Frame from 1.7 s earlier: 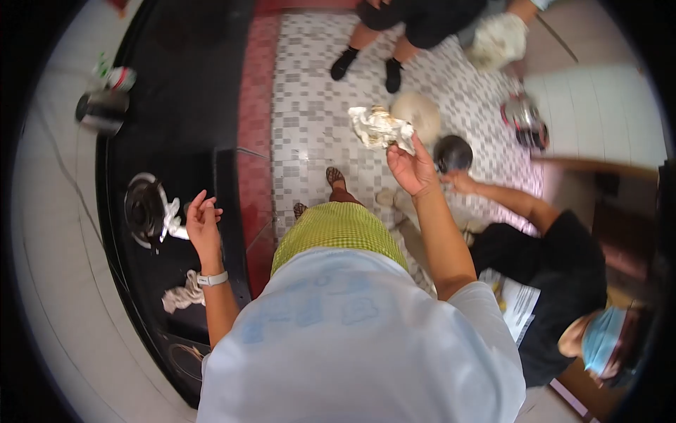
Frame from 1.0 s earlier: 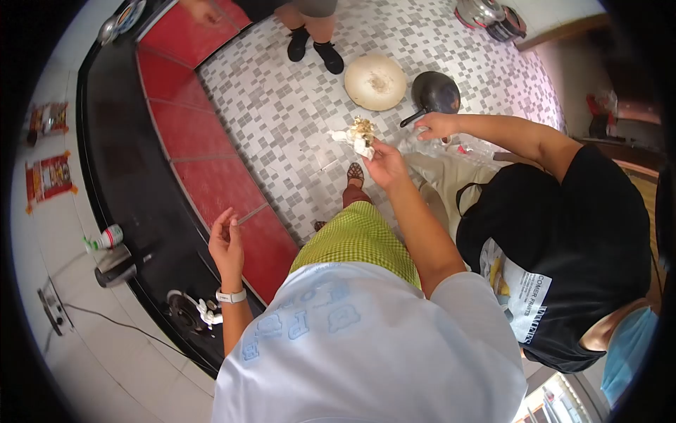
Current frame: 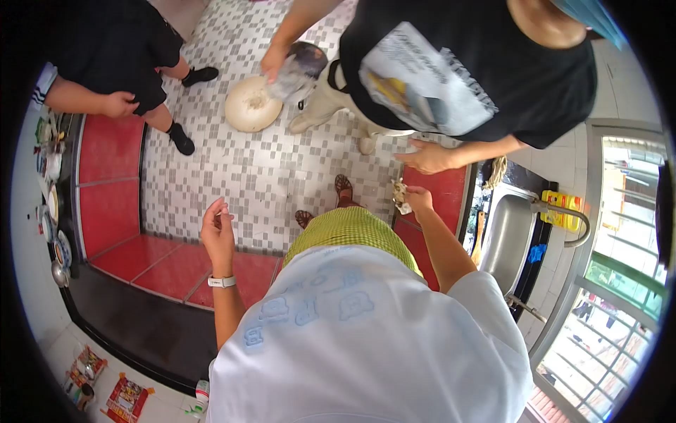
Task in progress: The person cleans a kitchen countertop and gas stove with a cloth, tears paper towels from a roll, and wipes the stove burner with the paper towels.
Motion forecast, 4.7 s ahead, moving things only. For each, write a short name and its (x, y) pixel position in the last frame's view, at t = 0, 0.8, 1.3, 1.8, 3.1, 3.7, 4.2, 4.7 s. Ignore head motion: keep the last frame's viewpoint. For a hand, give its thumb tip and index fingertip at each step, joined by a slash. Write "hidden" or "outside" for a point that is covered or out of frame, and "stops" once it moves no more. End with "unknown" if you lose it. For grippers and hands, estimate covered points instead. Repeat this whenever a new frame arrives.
crumpled stained paper towel: (400, 195) (421, 119) (390, 54) hidden hidden hidden hidden hidden
crumpled white paper towel: (302, 368) (302, 368) (302, 368) (302, 368) (307, 375) (301, 371) (259, 381) (281, 396)
left hand: (225, 206)/(222, 197) (239, 227)/(237, 223) (268, 253)/(263, 251) (273, 285)/(268, 282) (313, 374)/(313, 380) (314, 372)/(310, 374) (306, 375)/(303, 375) (282, 387)/(287, 382)
right hand: (403, 192)/(403, 186) (423, 121)/(425, 118) (414, 59)/(407, 62) (374, 111)/(371, 119) (262, 222)/(260, 218) (305, 365)/(297, 366) (261, 379)/(259, 382) (276, 398)/(281, 401)

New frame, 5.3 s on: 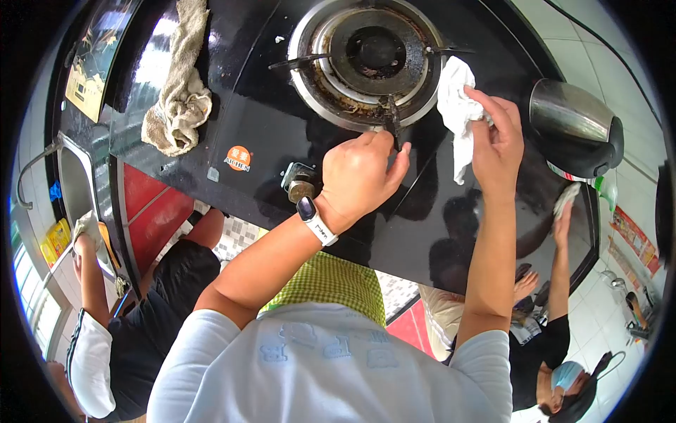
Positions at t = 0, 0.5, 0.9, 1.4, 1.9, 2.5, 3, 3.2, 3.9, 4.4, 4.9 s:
crumpled white paper towel: (458, 106) (443, 103) (345, 108) (315, 126) (312, 106) (310, 105) (327, 119) (335, 139) (292, 95) (306, 68) (314, 73)
left hand: (401, 146)/(384, 154) (394, 159)/(374, 161) (356, 195)/(347, 192) (315, 212)/(306, 208) (290, 204)/(282, 200) (279, 215)/(271, 211) (271, 217)/(264, 212) (278, 220)/(266, 219) (292, 228)/(284, 224) (281, 226)/(271, 223) (282, 238)/(273, 235)
right hand: (477, 116)/(467, 90) (458, 109)/(443, 81) (385, 102)/(362, 91) (332, 127)/(320, 100) (350, 86)/(339, 70) (317, 121)/(334, 99) (368, 137)/(373, 125) (378, 148)/(371, 128) (331, 98)/(324, 82) (318, 90)/(326, 89) (307, 92)/(347, 125)

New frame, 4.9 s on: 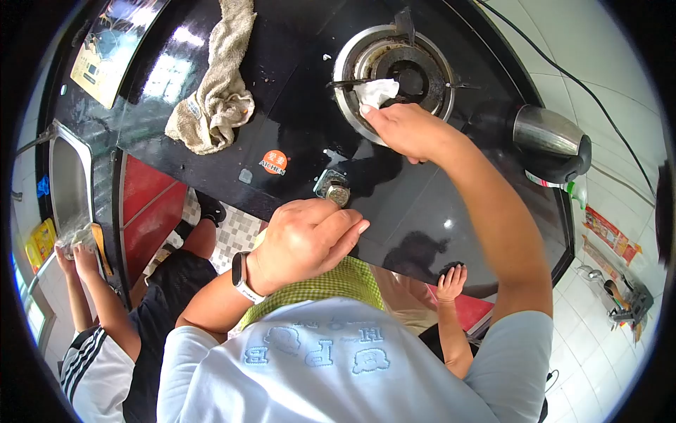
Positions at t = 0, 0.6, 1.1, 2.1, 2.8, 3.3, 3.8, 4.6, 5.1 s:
crumpled white paper towel: (376, 93) (389, 110) (458, 118) (429, 118) (464, 134) (440, 123) (438, 114) (445, 95) (426, 122)
left hand: (356, 223)/(353, 219) (338, 218)/(334, 214) (374, 211)/(381, 197) (395, 214)/(403, 205) (387, 218)/(393, 208) (383, 221)/(386, 213) (379, 232)/(381, 225) (357, 243)/(360, 236) (375, 249)/(380, 240)
right hand: (369, 107)/(391, 137) (412, 121)/(421, 133) (473, 136)/(461, 138) (429, 139)/(409, 127) (475, 130)/(461, 111) (433, 125)/(446, 113) (426, 116)/(435, 104) (448, 89)/(453, 87) (429, 118)/(430, 114)

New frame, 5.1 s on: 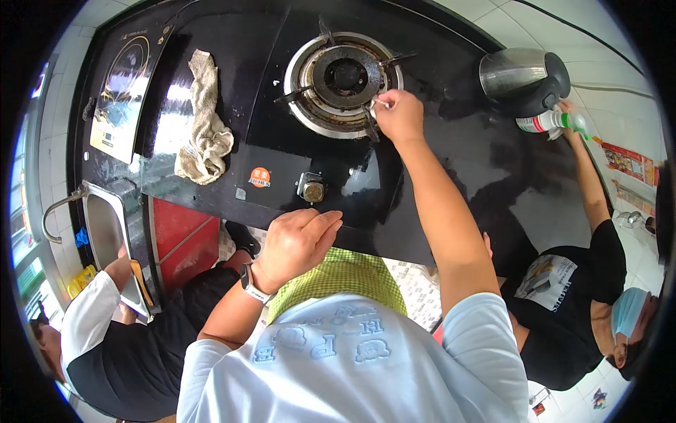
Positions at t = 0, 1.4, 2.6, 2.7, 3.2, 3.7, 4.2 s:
crumpled white paper towel: (378, 105) (405, 112) (400, 91) (393, 82) (372, 115) (425, 137) (323, 196)
left hand: (335, 224)/(336, 214) (338, 230)/(338, 221) (318, 221)/(319, 212) (321, 223)/(321, 214) (334, 237)/(337, 228) (289, 262)/(287, 253) (257, 289)/(256, 278)
right hand: (378, 101)/(380, 96) (396, 111)/(396, 100) (398, 91)/(409, 93) (389, 85)/(401, 85) (378, 118)/(384, 113) (424, 144)/(432, 136) (327, 209)/(329, 180)

